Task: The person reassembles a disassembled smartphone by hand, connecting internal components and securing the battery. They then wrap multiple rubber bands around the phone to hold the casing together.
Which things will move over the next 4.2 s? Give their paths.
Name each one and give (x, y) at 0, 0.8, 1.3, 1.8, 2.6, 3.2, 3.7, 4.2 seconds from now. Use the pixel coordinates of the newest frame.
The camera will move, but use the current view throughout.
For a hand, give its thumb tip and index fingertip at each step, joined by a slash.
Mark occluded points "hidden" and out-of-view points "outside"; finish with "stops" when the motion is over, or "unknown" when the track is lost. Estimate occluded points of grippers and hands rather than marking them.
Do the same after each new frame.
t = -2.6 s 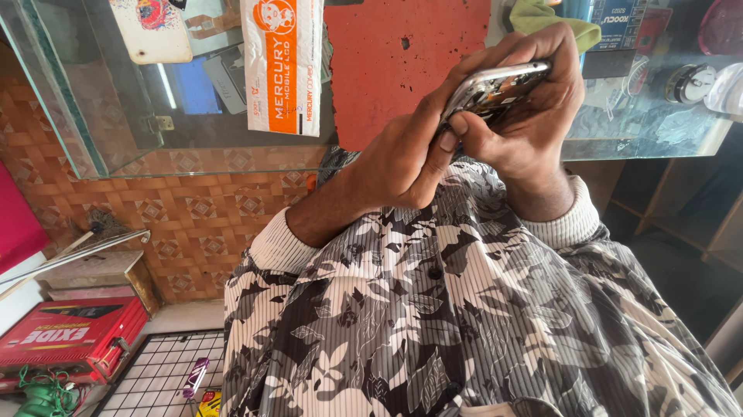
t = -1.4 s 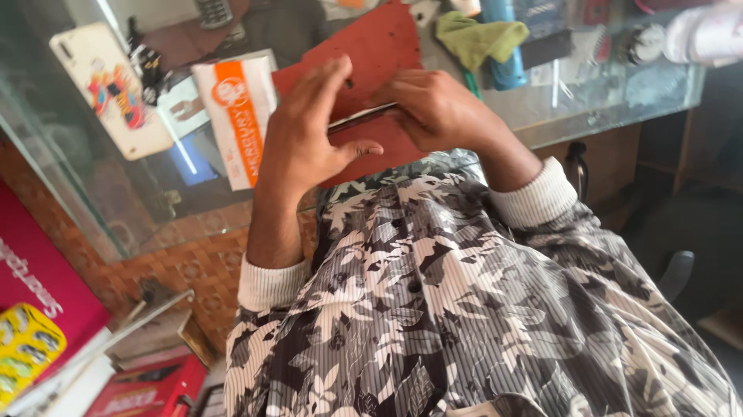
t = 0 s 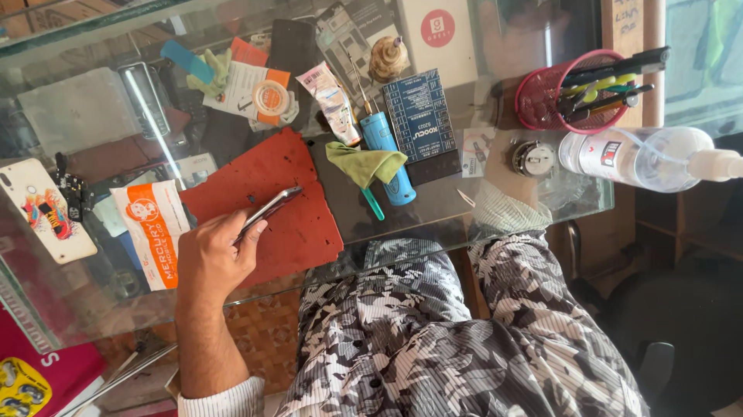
black smartphone: (267, 212) (275, 167) (289, 160) (253, 187) (253, 223) (183, 257) (274, 263) (266, 250)
bunch of yellow and green rubber bands: hidden (512, 55) (472, 207) (295, 196) (210, 240) stops
yellow rubber band: hidden hidden hidden hidden (290, 191) (300, 225) (304, 261) (299, 239)
left hand: (264, 223)/(247, 227) (272, 176)/(248, 185) (285, 173)/(263, 182) (253, 192)/(253, 189) (246, 244)/(281, 204) (176, 266)/(211, 231) (273, 278)/(292, 241) (273, 259)/(284, 239)
right hand: (509, 70)/(528, 51) (485, 72)/(510, 48) (471, 208)/(479, 192) (349, 171)/(353, 155) (298, 189)/(297, 182) (473, 208)/(438, 210) (283, 287)/(286, 245) (285, 261)/(288, 230)

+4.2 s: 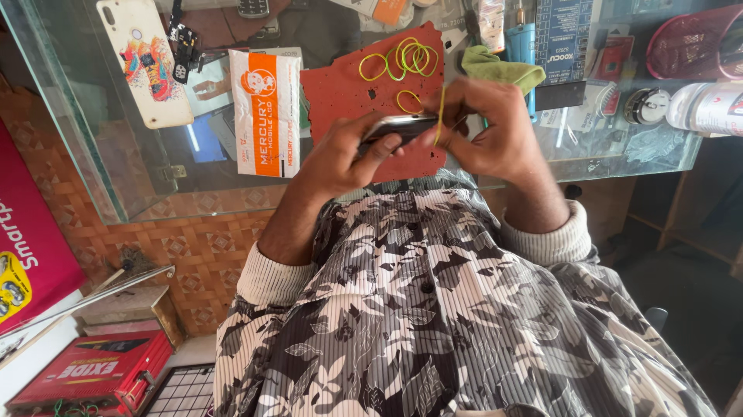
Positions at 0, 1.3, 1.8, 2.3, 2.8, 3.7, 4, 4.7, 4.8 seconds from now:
black smartphone: (395, 131) (371, 137) (308, 107) (284, 108) (396, 124) (354, 93) (381, 105) (384, 103) (377, 101)
yellow rubber band: (440, 116) (388, 119) (296, 82) (272, 83) (414, 122) (350, 56) (386, 75) (395, 73) (386, 70)
yellow rubber band: (373, 67) (373, 67) (364, 83) (424, 91) (407, 113) (440, 92) (442, 87) (370, 94) (370, 91)
left hand: (400, 141)/(406, 129) (357, 103)/(395, 121) (275, 90)/(333, 73) (237, 90)/(322, 100) (380, 118)/(416, 122) (334, 84)/(380, 83) (353, 93)/(402, 115) (373, 95)/(402, 112) (343, 81)/(399, 103)
right hand: (418, 140)/(431, 106) (414, 108)/(404, 90) (378, 87)/(383, 86) (632, 84)/(611, 81) (414, 140)/(421, 102) (588, 74)/(597, 33) (424, 121)/(431, 32) (411, 105)/(419, 95) (419, 95)/(428, 90)

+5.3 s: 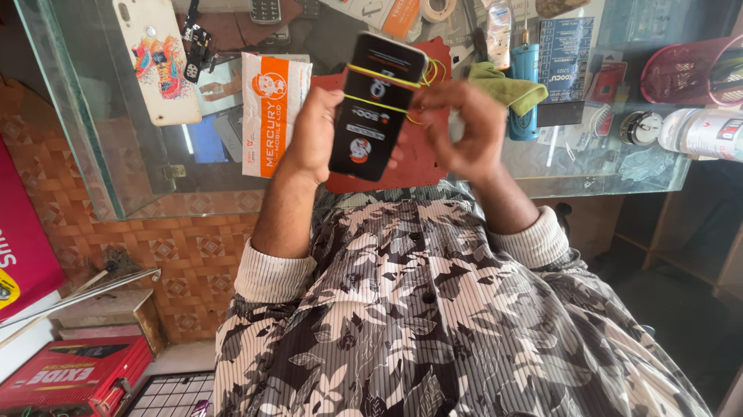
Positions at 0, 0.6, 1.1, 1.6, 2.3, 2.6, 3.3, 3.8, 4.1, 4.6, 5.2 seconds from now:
black smartphone: (375, 109) (336, 109) (342, 117) (348, 120) (376, 151) (397, 143) (403, 133) (401, 133) (401, 126) (400, 124) (412, 149)
yellow rubber band: (383, 76) (331, 85) (339, 95) (341, 100) (341, 154) hidden hidden hidden hidden hidden hidden
yellow rubber band: (376, 104) (341, 105) (346, 118) (350, 123) (369, 150) hidden hidden hidden hidden hidden hidden
green rubber band: (406, 80) (406, 80) (401, 109) (453, 107) (449, 133) (446, 140) (483, 141) (472, 127) (507, 120) (479, 128) (458, 120)
left hand: (336, 85)/(396, 106) (310, 102)/(360, 80) (314, 129)/(377, 115) (349, 142)/(386, 121) (360, 99)/(378, 61) (402, 184)/(405, 104) (385, 157)/(399, 93) (402, 158)/(420, 118) (401, 146)/(419, 120) (396, 154)/(422, 116) (421, 164)/(420, 130)
right hand: (431, 109)/(434, 102) (430, 102)/(433, 94) (418, 106)/(420, 117) (559, 103)/(569, 65) (439, 152)/(433, 144) (435, 160)/(421, 151) (437, 174)/(452, 137) (448, 139)/(443, 136) (465, 159)/(480, 118) (434, 164)/(450, 118) (441, 144)/(443, 129)

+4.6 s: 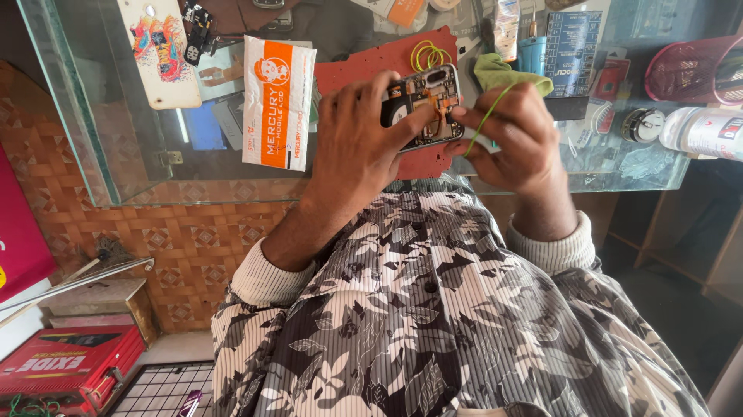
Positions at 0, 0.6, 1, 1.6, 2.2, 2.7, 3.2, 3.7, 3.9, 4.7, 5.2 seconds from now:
black smartphone: (406, 112) (417, 138) (421, 134) (402, 111) (407, 135) (411, 129) (409, 122) (310, 102) (323, 101) (362, 109) (303, 108)
yellow rubber band: hidden hidden hidden (411, 153) (386, 175) (400, 171) (394, 162) (331, 142) (339, 142) (371, 153) (317, 150)
yellow rubber band: hidden hidden hidden (413, 135) (397, 161) (406, 157) (406, 147) (328, 118) (343, 113) (379, 134) (317, 133)
green rubber band: (488, 117) (466, 110) (432, 132) (466, 62) (429, 117) (410, 106) (414, 102) (298, 66) (313, 66) (359, 79) (295, 78)
yellow rubber band: hidden hidden hidden hidden hidden hidden hidden hidden hidden (421, 88) (485, 82)
left hand: (400, 143)/(429, 104) (425, 154)/(426, 119) (415, 145)/(417, 124) (382, 109)/(380, 91) (411, 126)/(399, 116) (395, 119)/(388, 113) (395, 131)/(396, 91) (323, 95)/(340, 69) (341, 100)/(348, 69) (366, 128)/(401, 92) (285, 113)/(339, 98)
right hand: (439, 154)/(458, 107) (446, 134)/(449, 119) (423, 166)/(435, 106) (531, 47)/(551, 7) (454, 114)/(447, 98) (449, 116)/(467, 74) (450, 90)/(455, 79) (423, 78)/(427, 67) (425, 63)/(426, 59) (440, 70)/(431, 77) (653, 79)/(654, 42)

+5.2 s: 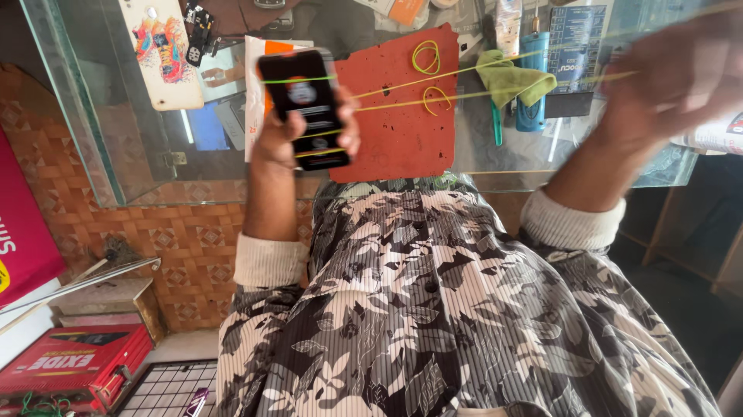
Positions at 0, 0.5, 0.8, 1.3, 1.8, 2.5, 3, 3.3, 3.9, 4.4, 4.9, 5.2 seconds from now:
black smartphone: (305, 110) (408, 132) (408, 135) (436, 137) (358, 90) (374, 99) (389, 107) (412, 154) (411, 113) (405, 108) (413, 130) (420, 134)
yellow rubber band: (319, 152) hidden hidden hidden (366, 148) (376, 157) (400, 165) (383, 190) (393, 171) (387, 167) (383, 186) (388, 189)
yellow rubber band: (319, 134) hidden hidden hidden (373, 122) (375, 130) (398, 142) (402, 178) (404, 149) (393, 141) (393, 161) (399, 164)
green rubber band: (297, 80) (357, 98) (392, 109) (451, 126) (356, 40) (372, 45) (386, 69) (447, 134) (421, 75) (416, 62) (433, 87) (439, 90)
yellow rubber band: (488, 81) (417, 107) (434, 103) (439, 134) (428, 95) (468, 91) (495, 81) (443, 142) (411, 114) (406, 101) (413, 125) (418, 129)
left hand: (287, 115)/(341, 99) (394, 140)/(418, 128) (409, 147)/(403, 130) (411, 157)/(429, 116) (350, 98)/(386, 96) (329, 82)/(401, 94) (354, 109)/(421, 116) (417, 150)/(410, 169) (392, 106)/(416, 133) (354, 77)/(432, 104) (380, 94)/(440, 132) (384, 99)/(443, 142)
right hand: (659, 76)/(659, 38) (420, 137)/(416, 119) (432, 134)/(429, 118) (442, 177)/(448, 107) (503, 97)/(519, 124) (641, 88)/(597, 111) (467, 135)/(500, 11) (441, 201)/(426, 104) (445, 119)/(475, 81) (449, 116)/(462, 107) (484, 116)/(503, 62) (473, 125)/(493, 67)

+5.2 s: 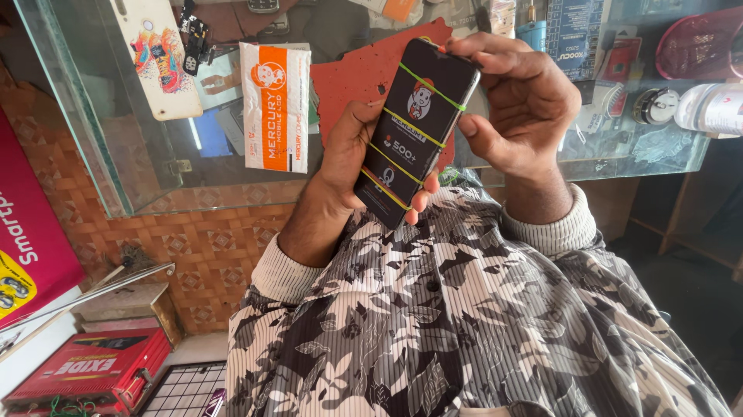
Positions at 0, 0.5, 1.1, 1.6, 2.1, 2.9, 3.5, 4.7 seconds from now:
black smartphone: (414, 132) (418, 137) (416, 143) (423, 152) (424, 149) (421, 146) (416, 140) (324, 120)
yellow rubber band: (385, 189) (391, 194) (389, 200) (393, 207) (398, 206) (397, 200) (396, 192) (346, 154)
yellow rubber band: (396, 163) (399, 169) (398, 175) (403, 182) (406, 182) (404, 179) (403, 170) (339, 140)
green rubber band: (432, 87) (430, 93) (427, 99) (437, 109) (435, 106) (429, 111) (428, 99) (309, 91)
yellow rubber band: (413, 127) (415, 133) (413, 139) (421, 149) (421, 147) (417, 147) (415, 140) (328, 117)
left hand: (378, 98)/(439, 139) (382, 103)/(445, 145) (384, 112)/(435, 152) (395, 119)/(445, 160) (390, 117)/(444, 157) (379, 114)/(446, 151) (375, 115)/(442, 138) (306, 132)/(353, 99)
right hand: (466, 121)/(483, 61) (473, 115)/(483, 62) (456, 134)/(472, 74) (467, 102)/(477, 76) (463, 135)/(482, 77) (472, 127)/(482, 86) (474, 98)/(477, 76) (455, 78)/(459, 72)

